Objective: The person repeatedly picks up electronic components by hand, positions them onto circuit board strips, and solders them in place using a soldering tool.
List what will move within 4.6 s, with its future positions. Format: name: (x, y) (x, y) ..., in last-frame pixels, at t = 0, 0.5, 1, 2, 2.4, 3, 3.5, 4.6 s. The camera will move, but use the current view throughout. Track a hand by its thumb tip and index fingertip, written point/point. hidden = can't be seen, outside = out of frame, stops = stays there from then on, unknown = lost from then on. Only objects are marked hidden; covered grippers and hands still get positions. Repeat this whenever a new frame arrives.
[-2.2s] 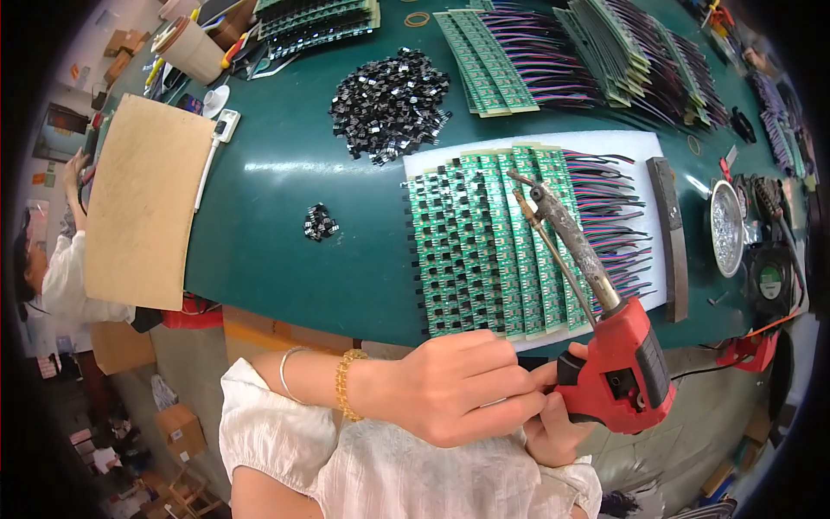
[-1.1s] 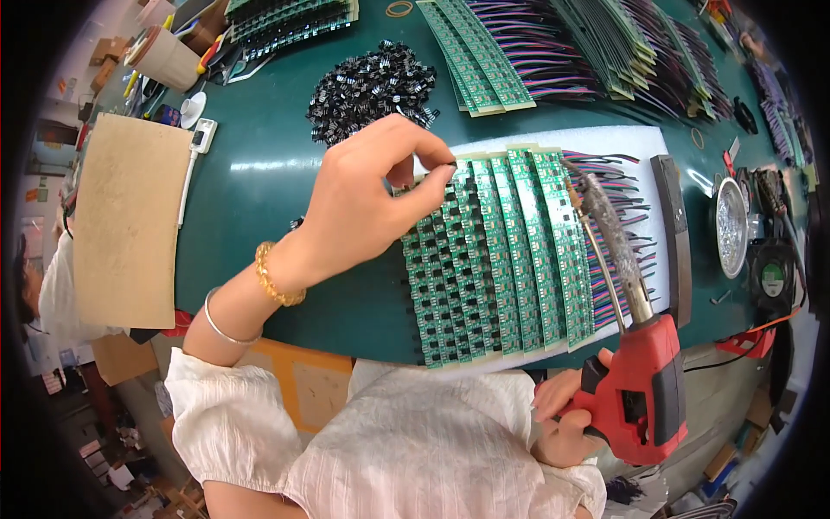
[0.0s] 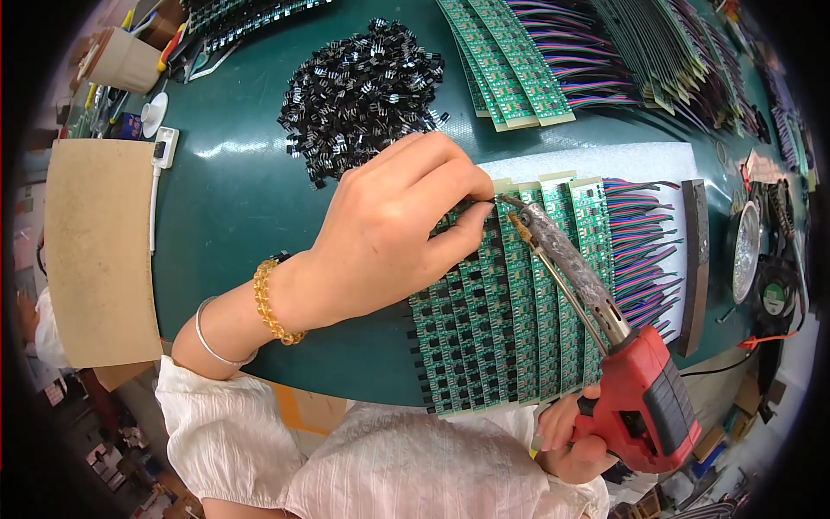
red soldering gun: (632, 359) (634, 361) (635, 363) (642, 364) (639, 359) (644, 364) (704, 406) (657, 364)
right hand: (599, 456)/(593, 383) (592, 460)/(596, 378) (596, 459)/(593, 389) (599, 460)/(603, 373) (596, 455)/(601, 370) (597, 457)/(603, 371) (647, 472)/(674, 391) (616, 457)/(612, 382)

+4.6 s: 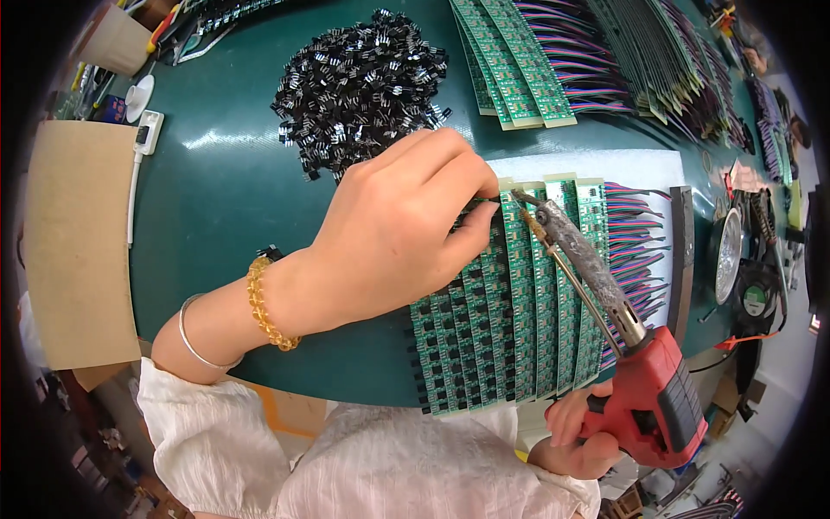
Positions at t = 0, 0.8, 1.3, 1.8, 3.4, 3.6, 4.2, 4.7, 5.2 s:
red soldering gun: (646, 359) (650, 362) (668, 382) (654, 388) (632, 385) (635, 377) (642, 369) (640, 371) (636, 452)
left hand: (471, 201)/(479, 187) (472, 202)/(479, 189) (313, 185)/(316, 164) (280, 239)/(278, 233) (443, 359)/(472, 355) (492, 410)/(516, 412) (514, 445)/(543, 436) (510, 450)/(537, 433) (494, 372)/(514, 378)
right hand: (612, 450)/(602, 378) (611, 454)/(607, 380) (627, 458)/(628, 383) (617, 457)/(618, 386) (571, 450)/(587, 389) (550, 439)/(580, 389) (531, 434)/(570, 394) (529, 432)/(565, 393) (580, 499)/(606, 429)

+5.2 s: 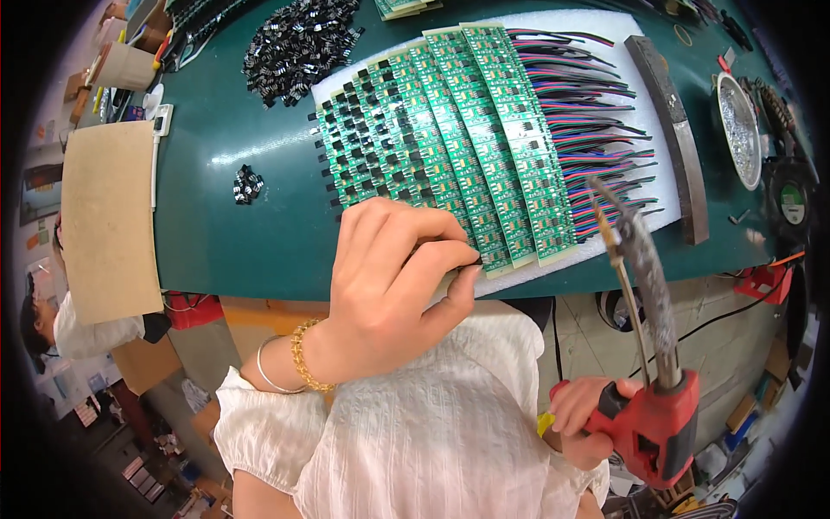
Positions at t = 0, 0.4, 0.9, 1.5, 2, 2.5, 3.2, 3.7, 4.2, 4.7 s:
red soldering gun: (668, 392) (615, 407) (620, 416) (621, 409) (617, 410) (628, 414) (665, 375) (679, 323) (672, 326) (631, 289)
left hand: (454, 265)/(463, 258) (447, 270)/(459, 258) (454, 264)/(468, 256) (452, 264)/(463, 254) (453, 263)/(467, 254) (452, 264)/(465, 255) (460, 267)/(470, 259) (248, 186)/(245, 172) (261, 185)/(252, 182) (483, 402)/(488, 394)
right hand: (590, 458)/(625, 358) (589, 459)/(564, 407) (565, 474)/(563, 396) (590, 475)/(566, 399) (586, 470)/(560, 411) (599, 470)/(588, 400) (621, 450)/(620, 364) (639, 404)/(632, 324) (627, 408)/(623, 326) (512, 379)/(517, 363)

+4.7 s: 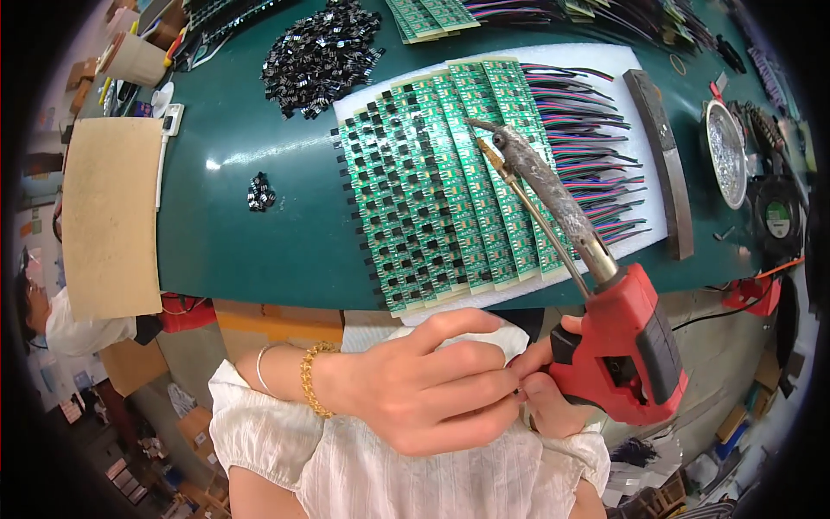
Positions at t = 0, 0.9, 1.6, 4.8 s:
red soldering gun: (619, 298) (615, 303) (624, 407) (617, 397)
left hand: (488, 402)/(494, 393) (477, 390)/(497, 367) (456, 262)/(472, 251) (455, 262)/(470, 252)
right hand: (511, 382)/(516, 367) (519, 368)/(518, 371) (581, 427)/(572, 369) (585, 460)/(580, 394)

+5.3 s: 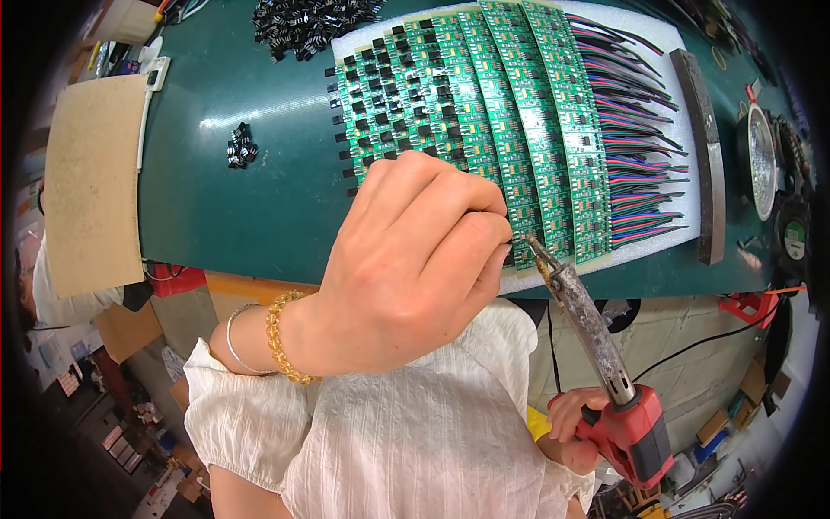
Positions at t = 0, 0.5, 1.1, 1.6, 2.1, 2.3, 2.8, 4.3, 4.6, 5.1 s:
red soldering gun: (630, 407) (630, 413) (629, 406) (629, 407) (641, 417) (666, 417) (695, 374) (677, 280) (668, 295) (682, 285)
left hand: (474, 239)/(496, 230) (472, 238)/(494, 229) (476, 240)/(499, 231) (450, 231)/(476, 220) (447, 229)/(469, 218) (318, 172)/(314, 139) (230, 155)/(224, 146) (546, 369)/(576, 344) (528, 368)/(555, 346) (497, 381)/(519, 357)
right hand: (569, 472)/(583, 393) (587, 470)/(599, 392) (580, 469)/(592, 387) (584, 466)/(595, 389) (587, 469)/(610, 390) (607, 466)/(632, 385) (643, 435)/(657, 355) (563, 340)/(588, 317) (536, 361)/(610, 295) (555, 354)/(592, 325)

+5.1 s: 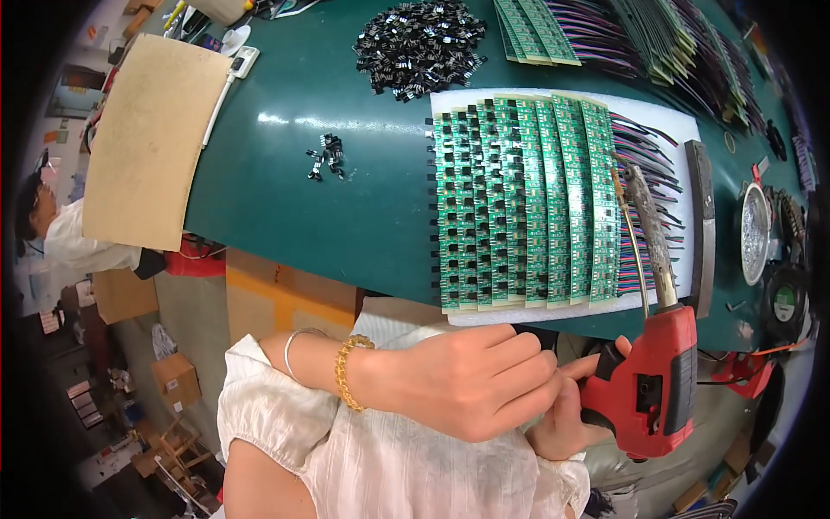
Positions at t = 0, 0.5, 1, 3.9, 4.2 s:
red soldering gun: (668, 328) (642, 434) (610, 427) (647, 392) (649, 386)
small black three-pin component: hidden hidden hidden (320, 168) (298, 158)
left hand: (509, 392)/(532, 369) (509, 262)/(517, 254) (500, 260)/(519, 249) (311, 178)/(310, 170) (289, 166)/(286, 157)
right hand: (556, 381)/(590, 358) (576, 476)/(597, 409) (569, 486)/(581, 417) (584, 462)/(589, 380) (597, 451)/(610, 374)

